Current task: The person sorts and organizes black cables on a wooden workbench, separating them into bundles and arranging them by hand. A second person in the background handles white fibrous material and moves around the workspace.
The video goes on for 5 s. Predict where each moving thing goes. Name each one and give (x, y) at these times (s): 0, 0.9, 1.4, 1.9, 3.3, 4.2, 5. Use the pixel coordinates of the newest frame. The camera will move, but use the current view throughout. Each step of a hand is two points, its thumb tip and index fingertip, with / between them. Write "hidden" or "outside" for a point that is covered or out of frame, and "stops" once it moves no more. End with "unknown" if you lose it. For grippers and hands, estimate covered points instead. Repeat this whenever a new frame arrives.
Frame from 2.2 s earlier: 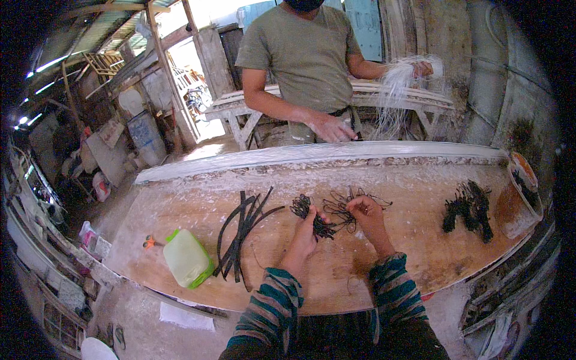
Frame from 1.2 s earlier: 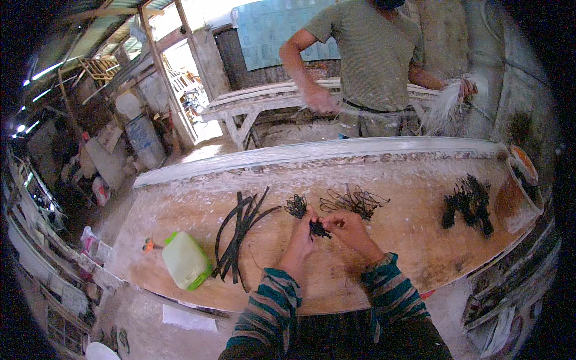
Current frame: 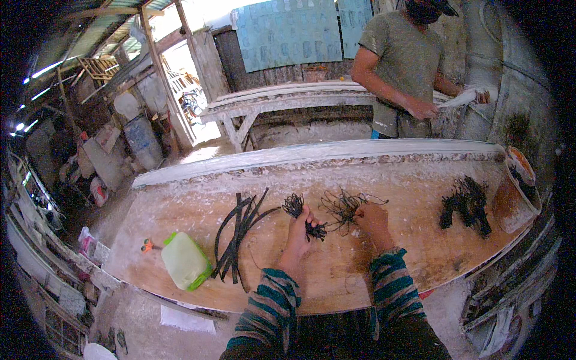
bundle of black cord loops: (304, 218) (307, 218) (311, 219) (315, 219) (308, 218) (281, 211) (302, 215)
left hand: (305, 205)/(307, 214) (310, 206)/(315, 208) (320, 211)/(323, 212) (322, 212)/(325, 210) (315, 210)/(317, 208) (279, 200)/(283, 205) (310, 207)/(309, 206)
right hand: (354, 218)/(359, 216) (347, 213)/(349, 213) (326, 225)/(328, 226) (324, 227)/(326, 229) (325, 226)/(327, 226) (331, 237)/(329, 235) (326, 226)/(317, 220)

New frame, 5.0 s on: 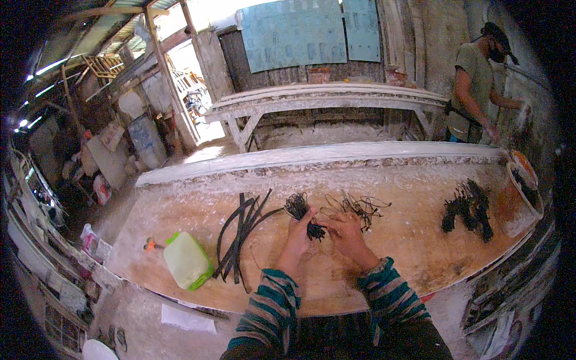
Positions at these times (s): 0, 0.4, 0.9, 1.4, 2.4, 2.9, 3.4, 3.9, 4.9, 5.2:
bundle of black cord loops: (305, 217) (302, 216) (302, 215) (304, 217) (321, 224) (322, 226) (313, 220) (311, 220) (305, 217) (304, 217)
left hand: (313, 209)/(311, 208) (306, 207)/(308, 205) (304, 205)/(307, 205) (308, 207)/(311, 206) (328, 219)/(329, 220) (332, 220)/(331, 222) (319, 214)/(320, 213) (319, 214)/(319, 213) (305, 206)/(308, 212) (307, 209)/(308, 213)
right hand: (328, 228)/(319, 222) (340, 218)/(340, 212) (347, 231)/(350, 227) (347, 216)/(349, 216) (331, 225)/(335, 222) (332, 224)/(338, 223) (345, 214)/(349, 214) (326, 227)/(325, 224) (351, 225)/(353, 222) (351, 221)/(354, 219)

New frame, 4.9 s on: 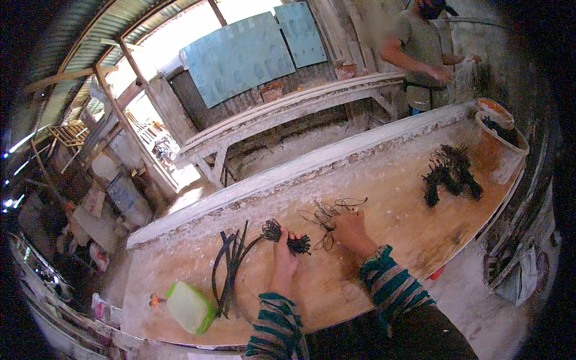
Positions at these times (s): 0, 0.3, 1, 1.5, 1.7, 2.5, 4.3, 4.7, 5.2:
bundle of black cord loops: (285, 238) (286, 238) (297, 237) (286, 237) stops
left hand: (282, 228)/(287, 232) (285, 229)/(288, 233) (304, 230)/(304, 229) (289, 228)/(289, 232) (291, 229)/(291, 234) (295, 228)/(298, 229) (288, 228)/(295, 228) (285, 226)/(290, 225) (287, 225)/(291, 230)
right hand: (334, 231)/(334, 227) (332, 227)/(334, 225) (309, 241)/(313, 236) (328, 229)/(330, 223) (331, 234)/(331, 227) (316, 231)/(317, 228) (313, 241)/(313, 237) (343, 211)/(344, 202) (348, 214)/(352, 211)

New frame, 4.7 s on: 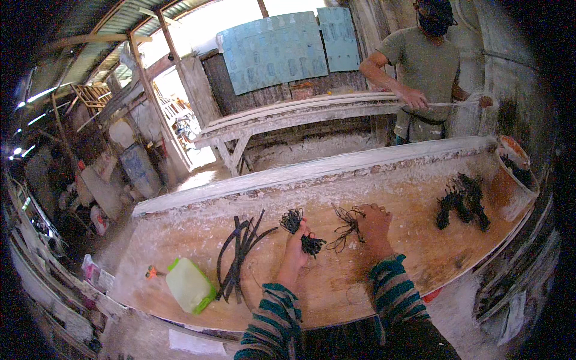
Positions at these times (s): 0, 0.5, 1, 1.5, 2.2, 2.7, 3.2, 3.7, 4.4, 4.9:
bundle of black cord loops: (301, 233) (303, 233) (304, 234) (305, 235) (318, 238) (308, 235) (306, 235) (309, 235) (299, 232) (303, 233)
left hand: (302, 222)/(306, 222) (303, 222)/(306, 227) (304, 223)/(308, 226) (308, 225)/(311, 227) (325, 232)/(325, 232) (314, 229)/(313, 228) (311, 225)/(313, 221) (314, 227)/(316, 228) (299, 222)/(301, 226) (307, 224)/(307, 226)
right hand: (359, 218)/(361, 210) (362, 223)/(366, 220) (358, 226)/(363, 222) (357, 216)/(359, 214) (326, 233)/(327, 234) (350, 228)/(352, 224) (347, 221)/(349, 219) (322, 238)/(323, 236) (348, 237)/(345, 232) (342, 227)/(343, 226)

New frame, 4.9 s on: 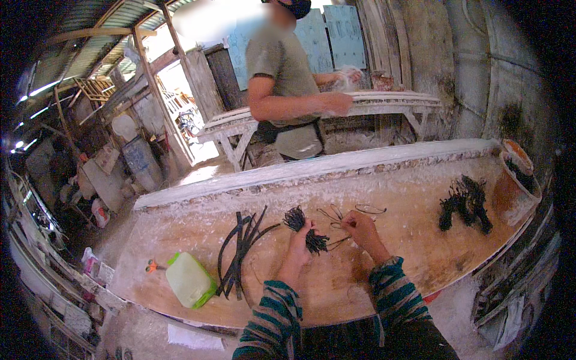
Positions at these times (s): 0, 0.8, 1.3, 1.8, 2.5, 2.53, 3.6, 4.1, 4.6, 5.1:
bundle of black cord loops: (305, 230) (310, 232) (297, 229) (302, 230) (308, 231) (309, 231) (317, 236) (321, 237) (304, 233) (307, 233)
left hand: (310, 222)/(310, 223) (317, 226)/(317, 227) (300, 219)/(302, 219) (307, 223)/(307, 223) (311, 222)/(314, 226) (311, 222)/(314, 226) (320, 226)/(323, 231) (325, 226)/(331, 227) (307, 222)/(307, 227) (309, 223)/(315, 222)
right hand: (344, 225)/(346, 224) (325, 236)/(323, 236) (349, 239)/(346, 233) (344, 224)/(346, 222) (343, 221)/(345, 215) (344, 221)/(346, 214) (332, 232)/(329, 229) (329, 232)/(333, 231) (346, 229)/(349, 221) (338, 227)/(337, 220)

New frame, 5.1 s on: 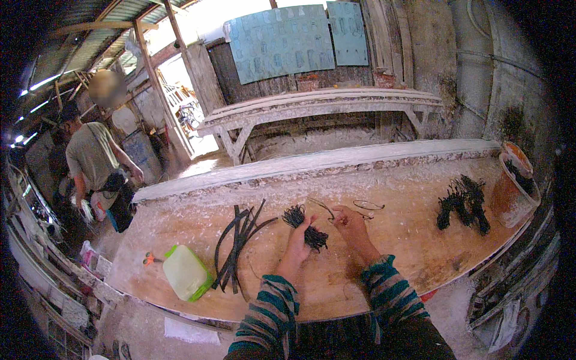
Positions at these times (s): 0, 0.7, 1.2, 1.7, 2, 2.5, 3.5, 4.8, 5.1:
single black cord loop: (368, 205) (368, 205) (368, 205) (368, 205) (368, 205) (368, 205) (368, 205) (361, 212) (332, 218)
single black cord loop: hidden hidden (355, 213) (355, 213) (355, 213) (351, 215) (319, 215) hidden hidden
left hand: (307, 217)/(312, 217) (303, 215)/(304, 212) (303, 215)/(306, 218) (307, 216)/(311, 213) (306, 218)/(306, 219) (303, 216)/(308, 217) (311, 218)/(318, 218) (310, 216)/(313, 220) (321, 221)/(321, 222)
right hand: (335, 222)/(334, 215) (346, 221)/(344, 214) (357, 224)/(358, 221) (328, 230)/(330, 226) (332, 228)/(334, 225) (361, 223)/(364, 213) (332, 221)/(331, 218) (368, 213)/(370, 211) (339, 221)/(340, 219)

